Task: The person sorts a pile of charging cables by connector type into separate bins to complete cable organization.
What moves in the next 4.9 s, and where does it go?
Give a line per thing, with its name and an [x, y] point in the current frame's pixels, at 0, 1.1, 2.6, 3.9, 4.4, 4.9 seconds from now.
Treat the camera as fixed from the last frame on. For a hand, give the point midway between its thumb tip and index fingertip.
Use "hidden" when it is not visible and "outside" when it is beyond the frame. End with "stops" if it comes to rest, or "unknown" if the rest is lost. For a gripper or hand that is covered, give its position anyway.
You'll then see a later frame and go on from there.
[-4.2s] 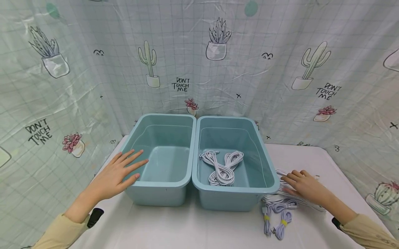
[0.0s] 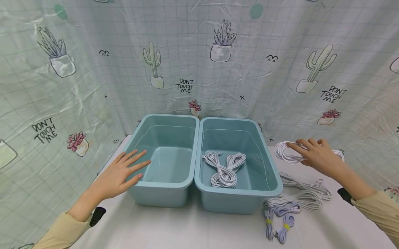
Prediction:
coiled white cable: [309, 154] [278, 133] [240, 139] [222, 158] stops
right hand: [289, 154] [268, 136] [231, 148] [250, 152] [263, 157] [282, 165]

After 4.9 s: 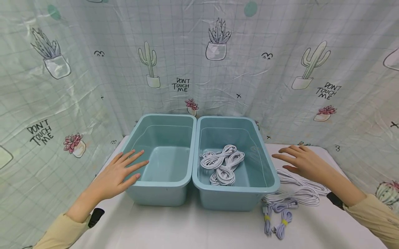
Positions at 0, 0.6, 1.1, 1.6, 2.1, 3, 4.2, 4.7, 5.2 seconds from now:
coiled white cable: [292, 197] [292, 197] [292, 197] [292, 197] [292, 197] [291, 196] [296, 189] [300, 182] [303, 170]
right hand: [278, 163] [292, 178] [285, 190] [285, 196] [282, 196] [283, 195] [292, 189] [293, 182] [299, 173]

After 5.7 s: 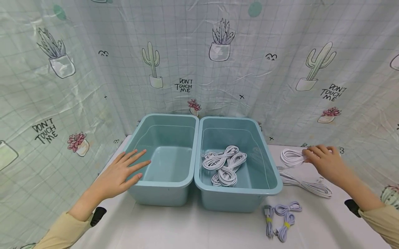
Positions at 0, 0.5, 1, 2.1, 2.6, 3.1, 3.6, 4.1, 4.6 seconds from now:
coiled white cable: [310, 156] [304, 143] [299, 130] [256, 127] [241, 130] [235, 138] [225, 166] stops
right hand: [305, 159] [298, 145] [293, 132] [254, 131] [238, 133] [232, 140] [233, 140] [242, 140] [256, 146]

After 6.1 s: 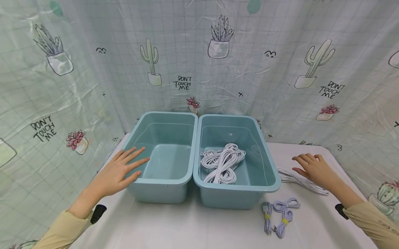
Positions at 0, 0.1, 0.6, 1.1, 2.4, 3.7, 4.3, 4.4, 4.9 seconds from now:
coiled white cable: [302, 181] [302, 181] [302, 181] [302, 181] [302, 180] [303, 172] [303, 163] [304, 159] [301, 141]
right hand: [293, 166] [293, 167] [293, 176] [291, 181] [293, 180] [297, 175] [300, 164] [300, 161] [299, 143]

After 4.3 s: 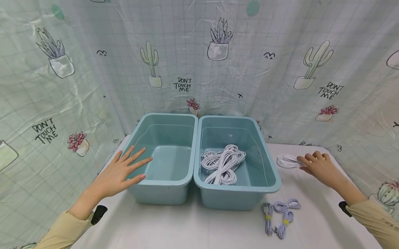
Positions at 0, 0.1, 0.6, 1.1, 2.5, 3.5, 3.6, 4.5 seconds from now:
coiled white cable: [303, 163] [303, 159] [301, 141] [287, 131] [243, 132] [229, 160] stops
right hand: [299, 164] [300, 161] [299, 143] [286, 133] [249, 132] [237, 141] [239, 140] [273, 152]

